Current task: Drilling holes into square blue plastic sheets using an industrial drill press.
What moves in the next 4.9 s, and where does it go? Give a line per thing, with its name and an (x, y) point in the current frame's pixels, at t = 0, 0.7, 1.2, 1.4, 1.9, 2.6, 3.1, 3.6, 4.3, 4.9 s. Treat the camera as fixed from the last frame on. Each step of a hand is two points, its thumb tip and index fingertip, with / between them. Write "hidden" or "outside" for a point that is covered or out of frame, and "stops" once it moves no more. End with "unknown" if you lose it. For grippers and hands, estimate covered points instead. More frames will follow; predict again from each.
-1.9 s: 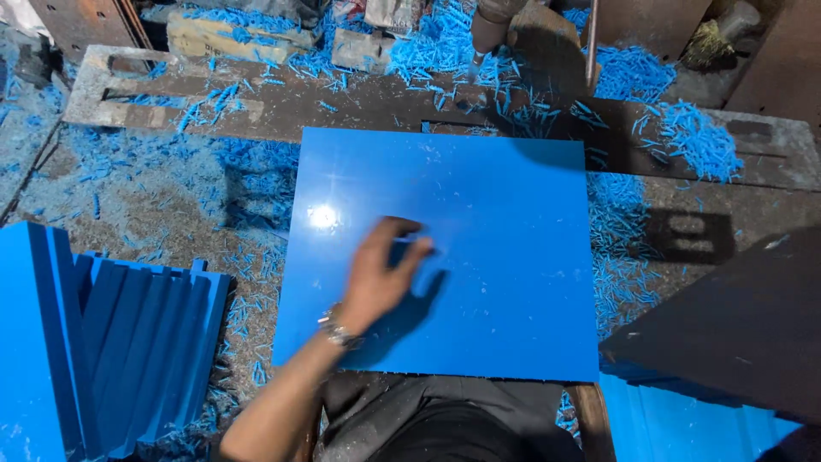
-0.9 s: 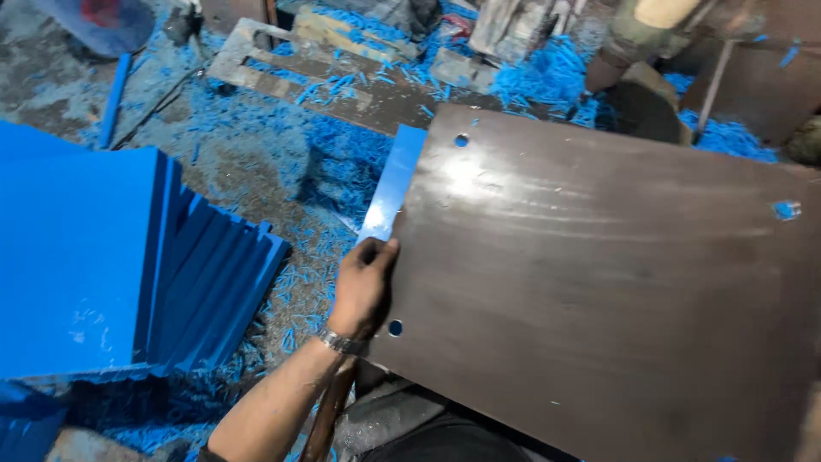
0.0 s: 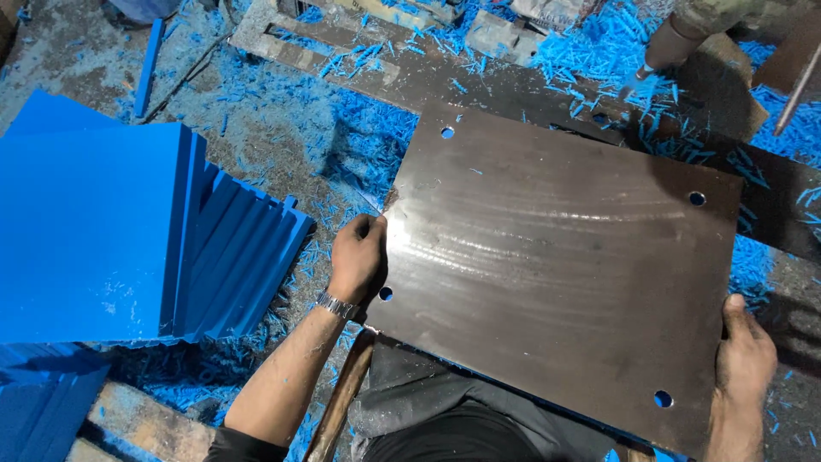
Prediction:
brown template plate with four holes: (549, 263) (542, 259) (535, 259) (530, 255) (531, 256) (488, 253) (483, 219) (495, 210) (498, 211) (491, 213)
left hand: (382, 222)/(381, 235) (384, 218)/(369, 232) (378, 220)/(362, 235) (373, 219)/(358, 234) (385, 204)/(368, 214) (351, 231)/(342, 237) (348, 227)/(346, 235) (363, 220)/(360, 224) (377, 213)/(348, 204) (579, 148)/(557, 84)
right hand: (737, 301)/(728, 311) (734, 297)/(724, 317) (711, 300)/(713, 317) (705, 298)/(712, 318) (702, 302)/(713, 322) (645, 329)/(639, 335) (657, 247)/(659, 271) (674, 269)/(671, 296) (674, 278)/(667, 297) (668, 277)/(675, 301)

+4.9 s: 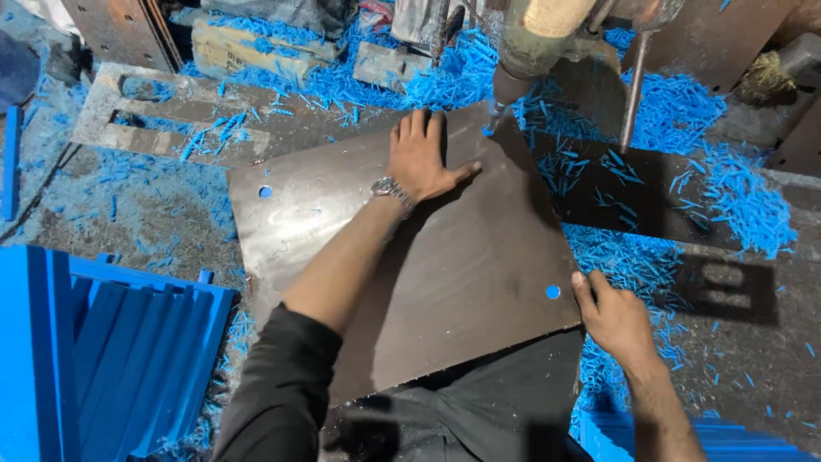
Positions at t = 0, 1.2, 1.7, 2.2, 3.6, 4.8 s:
drill press feed handle: (634, 92) (737, 76) (721, 81) (728, 82) (687, 105) (673, 104)
left hand: (473, 171)/(438, 114) (492, 163)/(442, 112) stops
right hand: (576, 280)/(589, 298) (792, 126)/(775, 109) (767, 145)/(756, 125) (780, 139)/(752, 127) (687, 178)/(695, 162) (665, 186)/(674, 167)

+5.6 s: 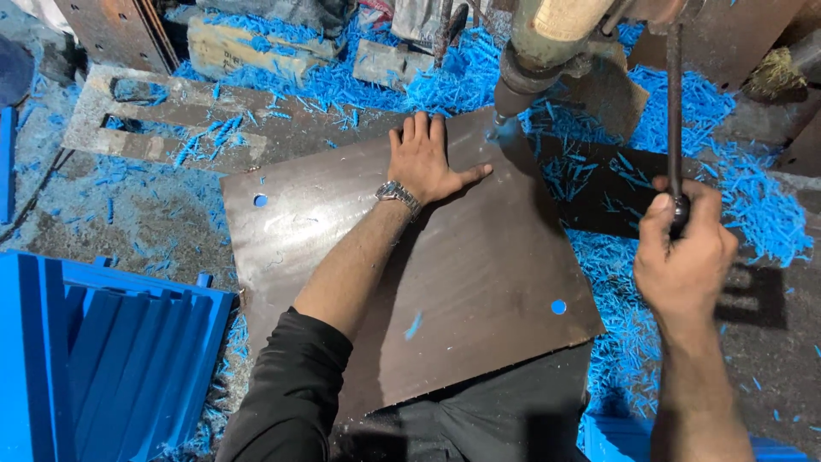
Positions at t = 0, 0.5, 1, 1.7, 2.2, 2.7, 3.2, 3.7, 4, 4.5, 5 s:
drill press feed handle: (675, 113) (664, 112) (659, 113) (650, 112) (648, 108) (640, 106) (638, 106) (631, 104) (630, 103) (630, 98) (628, 90)
right hand: (662, 203)/(673, 187) (643, 199)/(649, 186) (633, 200)/(643, 188) (615, 195)/(632, 184) (611, 191)/(629, 185) (601, 181)/(621, 178) (595, 175)/(614, 173) (590, 170)/(611, 165) (584, 165)/(608, 160) (589, 153)/(614, 144) (581, 145)/(609, 139)

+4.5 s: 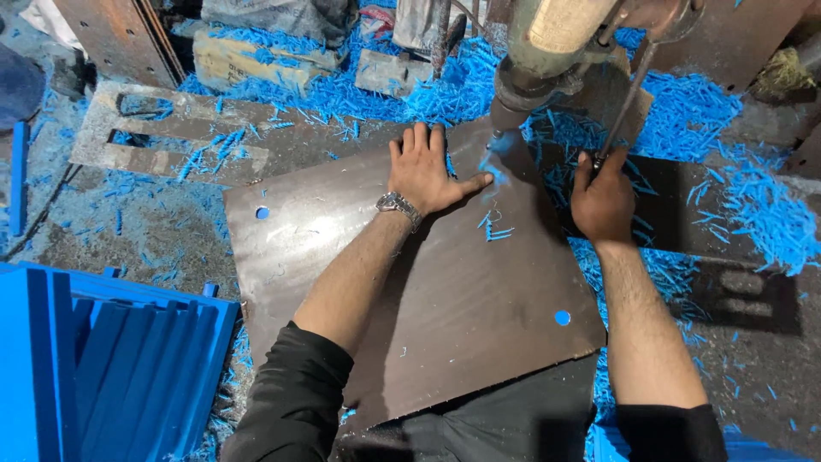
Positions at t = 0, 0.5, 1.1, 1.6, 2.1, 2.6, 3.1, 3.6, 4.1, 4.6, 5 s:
drill press feed handle: (626, 103) (624, 95) (622, 88) (623, 82) (618, 76) (622, 71) (622, 65) (628, 57) (626, 57) (620, 55) (627, 58)
right hand: (586, 158)/(611, 148) (579, 150)/(606, 144) (581, 134)/(611, 126) (579, 125)/(607, 117) (576, 114)/(612, 107) (579, 102)/(617, 91) (577, 94)/(610, 77) (585, 84)/(615, 69) (577, 86)/(613, 67) (592, 55)/(600, 49) (628, 54)/(619, 34)

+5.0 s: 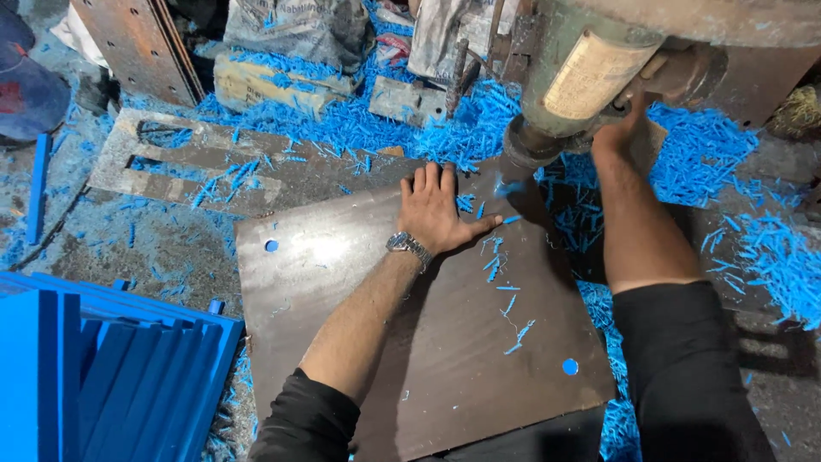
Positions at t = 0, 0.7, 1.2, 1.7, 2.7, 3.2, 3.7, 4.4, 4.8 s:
brown template plate with four holes: (414, 314) (417, 315) (416, 311) (416, 312) (412, 328) (410, 363) (418, 364) (392, 337) (344, 358)
drill press feed handle: (644, 92) (644, 90) (653, 78) (656, 83) (664, 225) stops
left hand: (500, 222)/(449, 167) (503, 221)/(450, 167) (502, 220)/(451, 166) (502, 220)/(451, 167) (507, 244)/(454, 182) (602, 407)/(593, 324) outside (312, 450)/(298, 414) (187, 366)/(184, 347)
right hand: (646, 91)/(637, 70) (626, 87)/(609, 82) (591, 89)/(598, 91) (589, 126)/(610, 127) outside/(764, 207) (783, 330)/(721, 346) (566, 305)/(574, 273) (530, 255)/(560, 238) (489, 397)/(546, 386)

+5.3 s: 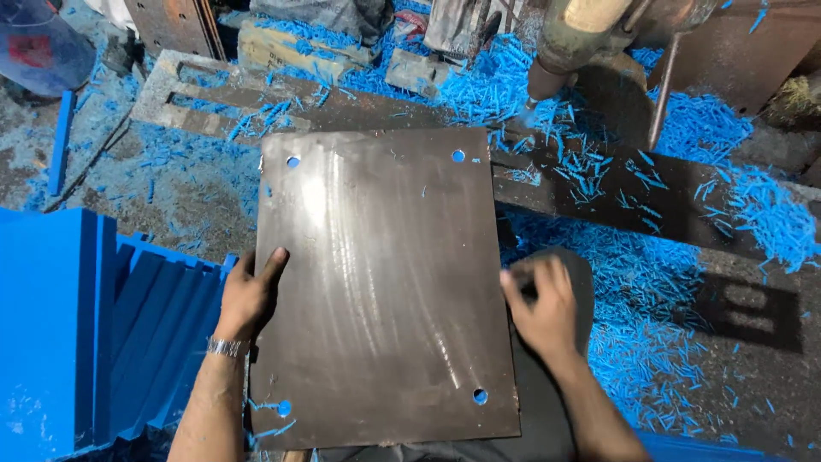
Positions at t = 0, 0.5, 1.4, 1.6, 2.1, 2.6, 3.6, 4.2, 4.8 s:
brown template plate with four holes: (378, 280) (340, 298) (399, 283) (426, 272) (434, 269) (442, 281) (447, 270) stops
left hand: (284, 252)/(269, 256) (242, 286)/(227, 292) (298, 262)/(291, 259) (323, 246)/(317, 245) (338, 243)/(323, 240) (346, 241)/(336, 241) (489, 185)/(459, 128) (509, 180)/(468, 118) (509, 182)/(473, 123)
right hand: (500, 281)/(517, 278) (440, 149)/(439, 131) (525, 409)/(516, 378) (538, 421)/(529, 396) (562, 422)/(545, 392) (567, 418)/(568, 386) (570, 424)/(559, 382) (585, 425)/(567, 387) unknown

